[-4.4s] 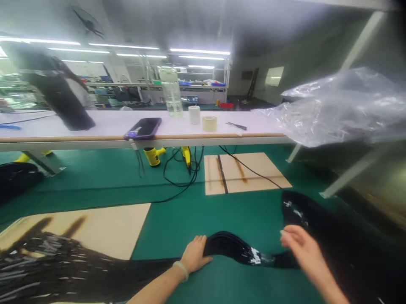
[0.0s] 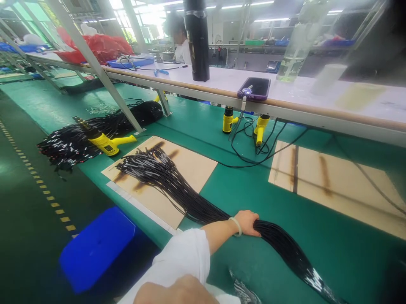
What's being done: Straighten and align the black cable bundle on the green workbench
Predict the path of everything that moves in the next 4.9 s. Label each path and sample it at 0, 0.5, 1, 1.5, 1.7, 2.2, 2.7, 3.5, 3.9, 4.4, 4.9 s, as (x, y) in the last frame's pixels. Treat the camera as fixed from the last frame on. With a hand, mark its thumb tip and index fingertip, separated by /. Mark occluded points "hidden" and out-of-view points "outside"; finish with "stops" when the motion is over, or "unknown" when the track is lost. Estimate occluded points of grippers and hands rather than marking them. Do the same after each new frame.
black cable bundle: (261, 227) (259, 221) (257, 214) (255, 209) (260, 210) (265, 212) (263, 211) stops
small dark thread snips: hidden outside (401, 88) outside outside (375, 293) (368, 293) (360, 290) (356, 286) (360, 291) (347, 280)

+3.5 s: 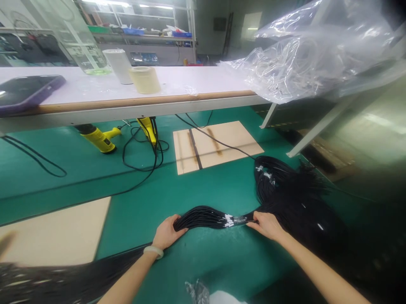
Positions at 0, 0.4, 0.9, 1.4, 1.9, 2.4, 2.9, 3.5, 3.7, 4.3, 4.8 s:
small dark thread snips: (249, 220) (248, 220) (249, 221) (244, 221) (246, 222) (242, 221) (244, 222) (243, 222) stops
right hand: (249, 222)/(256, 222) (247, 220)/(255, 222) (249, 223)/(255, 223) (242, 223)/(249, 223) (245, 223)/(252, 224) (241, 223)/(247, 224) (243, 224)/(250, 225) (243, 225)/(250, 226) (243, 225)/(250, 226) (239, 222)/(247, 225) (240, 223)/(247, 226)

